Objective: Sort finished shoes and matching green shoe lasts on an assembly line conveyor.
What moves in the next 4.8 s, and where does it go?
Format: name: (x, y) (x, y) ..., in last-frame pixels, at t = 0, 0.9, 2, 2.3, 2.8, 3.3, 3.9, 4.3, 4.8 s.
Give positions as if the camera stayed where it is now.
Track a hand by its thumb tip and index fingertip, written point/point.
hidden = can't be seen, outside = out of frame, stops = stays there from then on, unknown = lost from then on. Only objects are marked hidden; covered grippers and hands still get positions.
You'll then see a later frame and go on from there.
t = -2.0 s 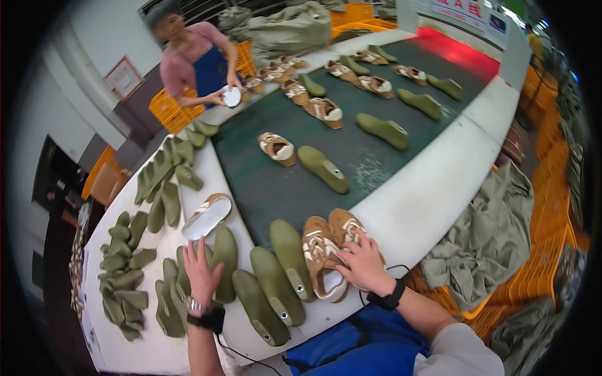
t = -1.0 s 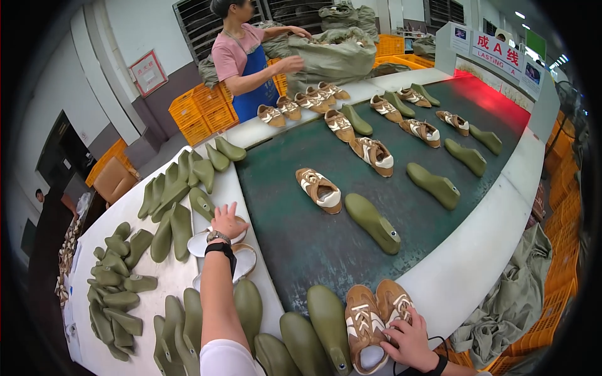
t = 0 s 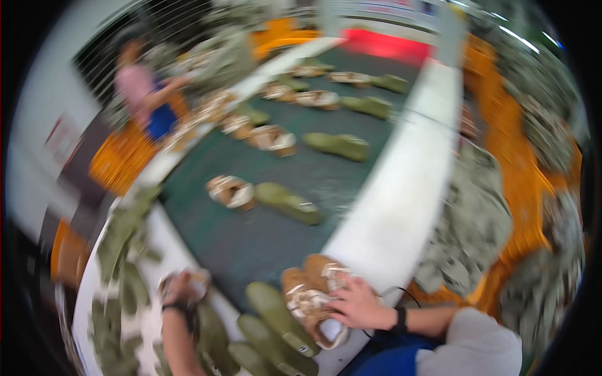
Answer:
brown and white sneaker: (179, 290) (399, 266) (400, 236) stops
brown and white sneaker: (191, 281) (363, 224) (359, 269) (372, 272) (368, 267) stops
brown and white sneaker: hidden hidden hidden hidden (209, 229) (209, 229) (209, 229) (171, 313) (175, 306)
left hand: (201, 291)/(191, 273) (374, 250)/(370, 238) (377, 304)/(372, 293) (398, 313)/(405, 285) (407, 323)/(388, 295) (376, 348)/(355, 320) (223, 366)/(202, 359) (216, 349)/(206, 348) (210, 348)/(202, 348)
right hand: (336, 314)/(333, 304) (398, 286)/(401, 244) (517, 239)/(505, 222) (497, 185)/(487, 180) (357, 270)/(344, 269) (336, 329)/(320, 321) (325, 322)/(311, 315) (201, 282)/(202, 281) (207, 279)/(212, 274)

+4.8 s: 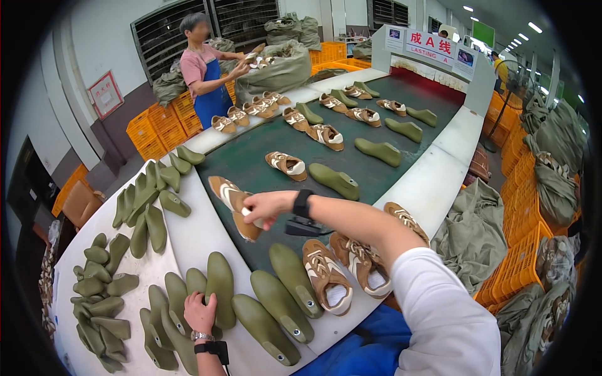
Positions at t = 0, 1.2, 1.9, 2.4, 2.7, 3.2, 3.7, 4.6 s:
brown and white sneaker: (235, 206) hidden (330, 333) (357, 283) (392, 238) (401, 237) (367, 228) (287, 173)
green shoe last: (221, 288) (221, 288) (221, 288) (223, 284) (219, 283) (246, 248) (272, 215) (287, 204)
left hand: (212, 297)/(202, 297) (289, 306)/(281, 284) (265, 325)/(288, 301) (232, 304)/(210, 288) (220, 305)/(202, 285) (213, 293)/(201, 273) (275, 226)/(265, 214) (247, 322)/(238, 296)
right hand: (245, 220)/(249, 220) (334, 310)/(330, 291) (343, 350)/(330, 336) (357, 322)/(358, 303) (377, 305)/(379, 287) (363, 308)/(364, 292) (372, 306)/(373, 292) (300, 192)/(292, 177)

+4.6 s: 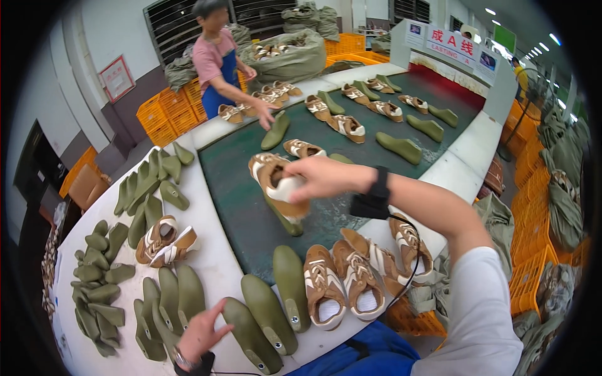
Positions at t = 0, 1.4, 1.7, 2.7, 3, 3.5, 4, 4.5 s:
brown and white sneaker: (277, 184) (260, 186) stops
brown and white sneaker: (175, 248) (175, 248) (175, 248) (178, 243) (177, 245) (296, 281) (349, 299) (354, 296)
brown and white sneaker: (156, 239) (156, 239) (156, 239) (151, 242) (153, 245) (317, 220) (382, 260) (379, 270)
left hand: (231, 329)/(225, 303) (258, 349)/(244, 338) (261, 346)/(249, 336) (186, 238)/(177, 225) (173, 238)/(172, 234) (296, 280)/(306, 280) (337, 290)/(354, 280) (331, 300)/(351, 284)
right hand: (293, 204)/(287, 185) (295, 307)/(271, 297) (347, 319)/(326, 308) (367, 294)/(356, 272) (367, 299)/(356, 277) (372, 291)/(369, 254) (404, 288)/(398, 278) (549, 240)/(539, 211)

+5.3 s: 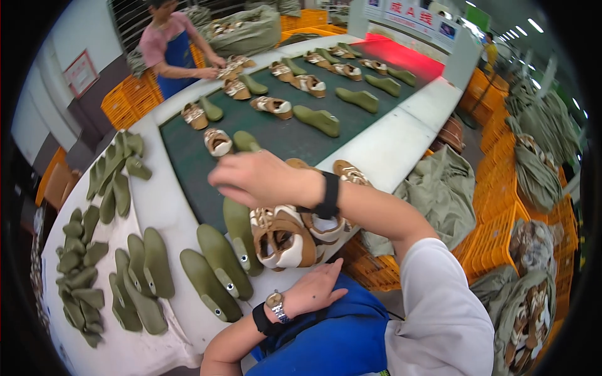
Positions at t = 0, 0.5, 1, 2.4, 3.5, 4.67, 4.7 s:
brown and white sneaker: (285, 235) (285, 235) (284, 211) (240, 232) (227, 226) (231, 229) (228, 225)
green shoe last: (224, 260) (224, 260) (221, 250) (220, 175) stops
left hand: (343, 289)/(342, 259) (231, 299)/(215, 284) (248, 292)/(234, 270) (254, 275)/(220, 242) (243, 276)/(227, 251) (262, 288)/(250, 274) (263, 290)/(253, 277)
right hand: (228, 193)/(219, 184) (267, 295)/(254, 284) (287, 267)/(283, 257) (264, 301)/(265, 293) (249, 272)/(244, 260) (253, 250)/(244, 234) (252, 250)/(243, 234)

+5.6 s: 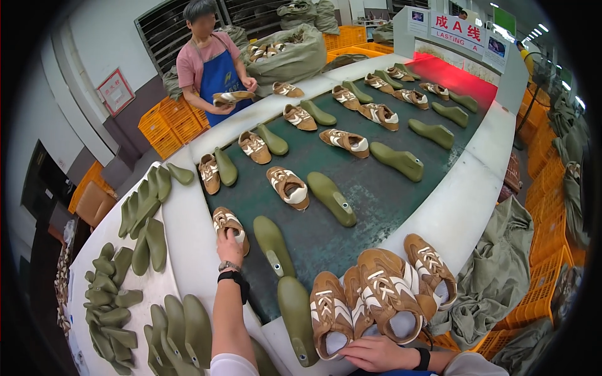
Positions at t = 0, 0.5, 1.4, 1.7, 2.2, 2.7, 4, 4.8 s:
green shoe last: (274, 246) (270, 246) (238, 323) stops
green shoe last: (297, 319) (297, 319) (297, 319) (297, 319) (297, 319) (283, 355) (278, 347) (279, 344)
green shoe last: (198, 330) (198, 330) (198, 330) (198, 330) (199, 326) (217, 309) (226, 295) (226, 295)
green shoe last: (176, 328) (176, 328) (176, 328) (176, 328) (175, 327) (192, 309) (202, 300) (202, 300)
green shoe last: (180, 359) (180, 359) (180, 359) (180, 359) (180, 359) (180, 359) (178, 356) (225, 362)
left hand: (240, 243)/(234, 233) (272, 258)/(281, 248) unknown
right hand: (350, 359)/(347, 354) (348, 368)/(341, 363) outside outside outside (313, 372)/(305, 367) (286, 362)/(281, 351) (287, 362)/(282, 351)

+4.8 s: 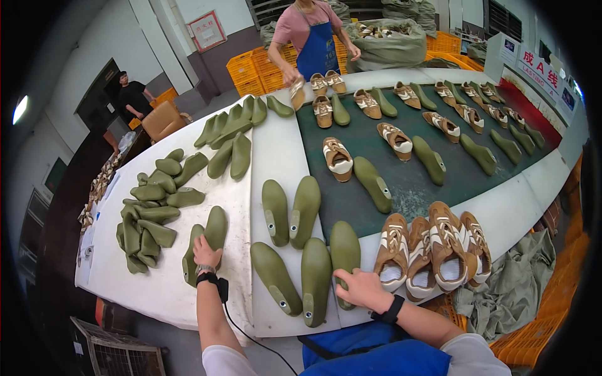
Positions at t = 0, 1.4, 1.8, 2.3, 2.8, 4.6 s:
brown and white sneaker: (298, 92) (298, 92) (262, 145) (252, 144) (383, 317) (315, 349)
green shoe last: (345, 260) (341, 254) (342, 246) (342, 254) (357, 269) (357, 269)
green shoe last: (214, 235) (253, 198) stops
left hand: (220, 252)/(202, 235) (250, 193)/(245, 176) (264, 186)/(261, 182) (234, 167)/(228, 161) (271, 289)/(274, 276) (255, 294)/(257, 277)
right hand: (338, 287)/(337, 275) (337, 293)/(336, 282) (338, 297)/(337, 282) (333, 292)/(332, 278) (379, 261)/(359, 256) unknown

